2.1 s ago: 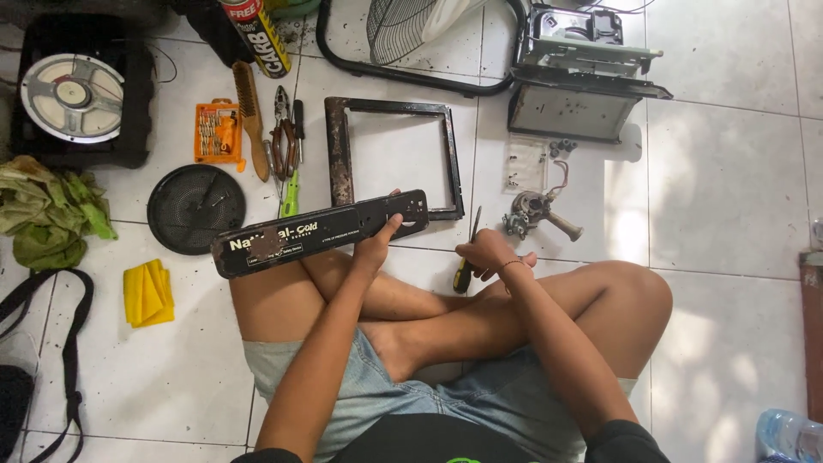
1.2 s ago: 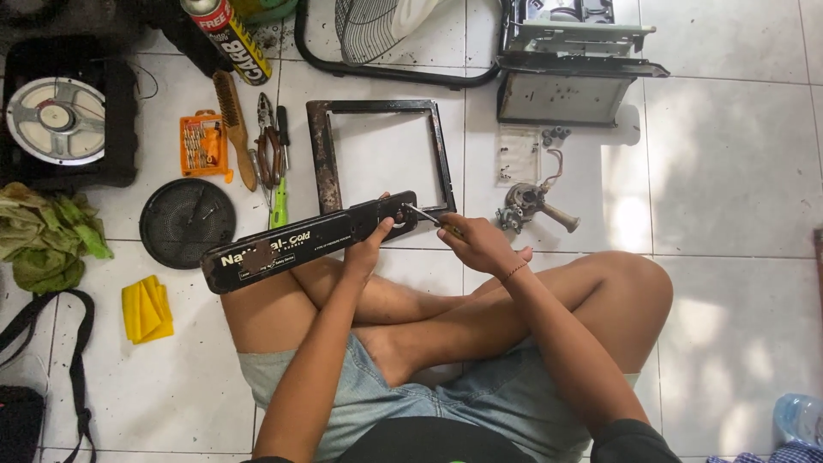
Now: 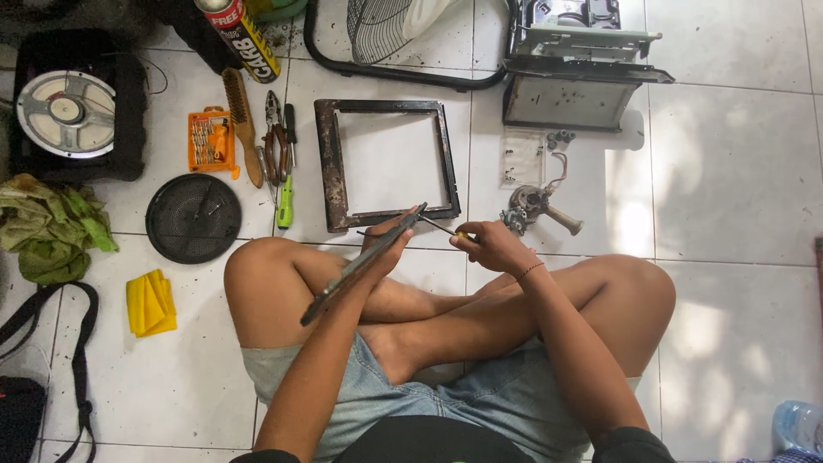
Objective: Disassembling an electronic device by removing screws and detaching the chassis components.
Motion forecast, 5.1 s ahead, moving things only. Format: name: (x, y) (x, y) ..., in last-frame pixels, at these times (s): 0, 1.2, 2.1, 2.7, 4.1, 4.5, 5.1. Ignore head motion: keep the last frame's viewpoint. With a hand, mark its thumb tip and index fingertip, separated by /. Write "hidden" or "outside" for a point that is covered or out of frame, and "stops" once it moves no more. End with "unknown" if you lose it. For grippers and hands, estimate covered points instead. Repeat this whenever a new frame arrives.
long black National-Gold panel: (363, 262) (345, 254) (336, 249) (343, 251) stops
yellow and black screwdriver: (458, 237) (472, 239) (474, 239) stops
left hand: (411, 230)/(419, 210) (416, 226)/(405, 223) (408, 231)/(398, 222) (410, 235)/(396, 223) (409, 237)/(400, 228) stops
right hand: (455, 239)/(455, 239) (466, 226)/(469, 254) (462, 228)/(468, 257) (464, 232)/(469, 260) (464, 251)/(472, 244) (468, 235)/(471, 251) (465, 242)/(468, 254)

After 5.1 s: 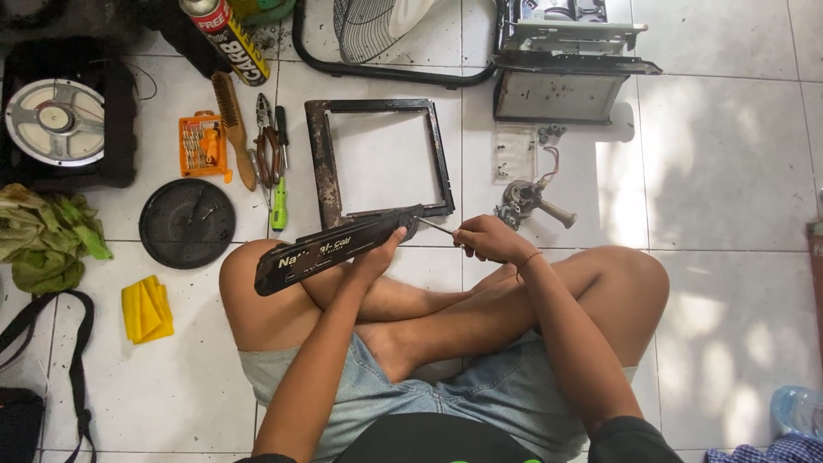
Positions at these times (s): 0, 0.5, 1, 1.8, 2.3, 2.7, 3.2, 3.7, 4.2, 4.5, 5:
long black National-Gold panel: (338, 250) (337, 252) (355, 266) (342, 245) (338, 229) (333, 232) (391, 181) (471, 169) (572, 92) (599, 69) (597, 62)
yellow and black screwdriver: (458, 235) (443, 243) (457, 242) stops
left hand: (406, 236)/(396, 224) (401, 236)/(391, 225) (422, 233)/(414, 242) (412, 248)/(397, 231) (413, 249)/(401, 238) (417, 245)/(411, 243) (425, 247)/(418, 230) (417, 236)/(415, 243) (398, 218)/(420, 217) (414, 231)/(426, 226) (417, 231)/(431, 227)
right hand: (457, 237)/(460, 248) (454, 251)/(457, 237) (430, 230)/(429, 229) (514, 170)/(508, 170) (476, 162)/(483, 161) (410, 274)/(390, 207) (421, 245)/(405, 208) (464, 185)/(457, 182) (566, 96)/(561, 101) (603, 74)/(598, 76) (594, 61)/(595, 64)

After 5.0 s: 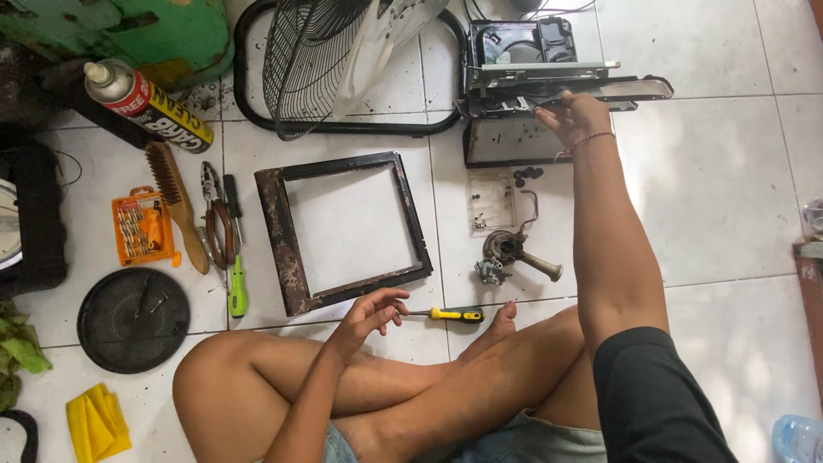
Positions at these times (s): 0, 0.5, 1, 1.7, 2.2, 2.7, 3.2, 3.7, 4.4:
long black National-Gold panel: (570, 95) (562, 97) (460, 258) (427, 286) (404, 251) (409, 250) (412, 252) (416, 256) (440, 223)
thin bent metal linkage rod: hidden hidden (422, 277) hidden hidden (552, 220) (539, 216) (532, 229) (535, 224)
left hand: (391, 306)/(407, 294) (389, 305)/(404, 293) (373, 309)/(380, 289) (371, 307)/(375, 304) (348, 299)/(352, 288) (348, 299)/(350, 286) (351, 301)/(354, 290) (353, 304)/(356, 294) (351, 309)/(368, 285)
right hand: (567, 96)/(567, 97) (568, 98)/(565, 97) (466, 260)/(460, 248) (407, 294)/(398, 288) (482, 238)/(481, 234) (561, 212)/(565, 210) (550, 206)/(555, 202) (539, 192)/(538, 189) (440, 239)/(434, 231)

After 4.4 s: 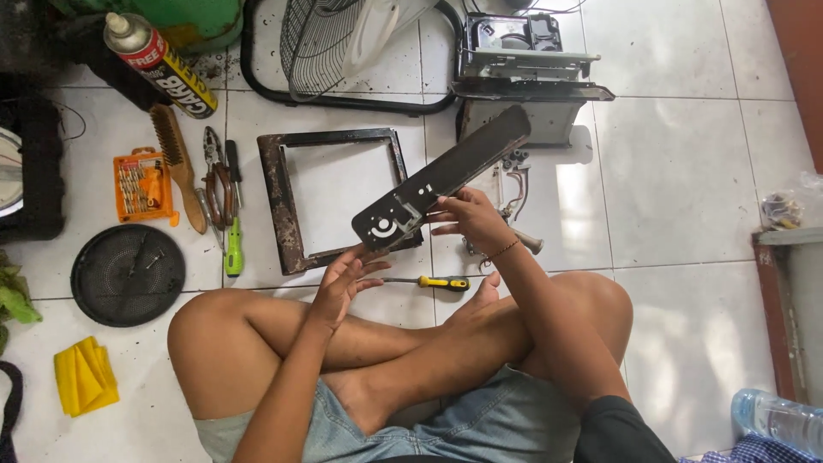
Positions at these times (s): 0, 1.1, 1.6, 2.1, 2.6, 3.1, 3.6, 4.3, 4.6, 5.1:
long black National-Gold panel: (444, 176) (539, 89) (528, 85) (534, 89) stops
rusty square metal frame: (337, 199) (337, 199) (337, 199) (343, 199) (342, 179) (399, 216) (422, 211) (575, 69) (549, 55) (544, 57)
left hand: (357, 260)/(372, 244) (367, 265)/(388, 258) (365, 268)/(378, 268) (327, 247)/(286, 248) (307, 254)/(300, 249) (335, 267)/(327, 251) (354, 266)/(339, 236) (371, 279)/(363, 272) (373, 287)/(367, 283) (377, 291)/(371, 285)
right hand: (440, 199)/(435, 195) (533, 83)/(535, 85) (531, 87)/(531, 95) (453, 247)/(451, 240) (489, 180)/(460, 191) (472, 205)/(456, 220) (519, 183)/(490, 224) (648, 128)/(610, 128) (606, 121)/(570, 114) (595, 119)/(558, 107)

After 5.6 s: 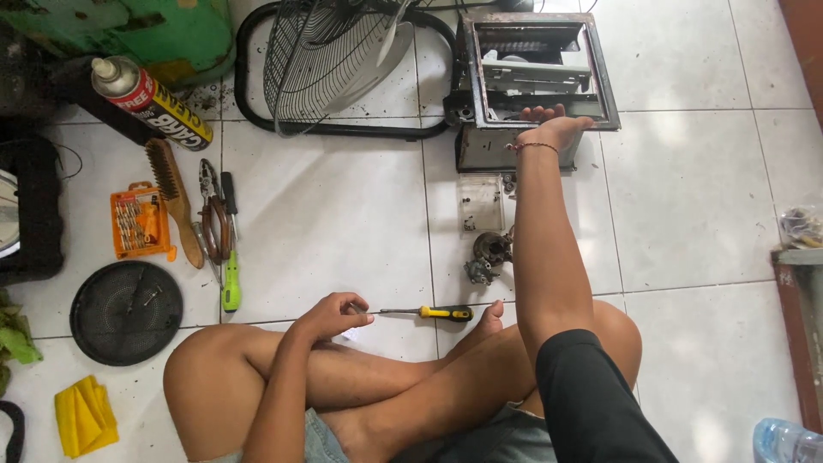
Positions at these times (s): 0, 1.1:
rusty square metal frame: (540, 72) (529, 60)
left hand: (369, 322)/(366, 313) (355, 312)/(350, 304)
right hand: (593, 122)/(563, 105) (510, 263)/(523, 249)

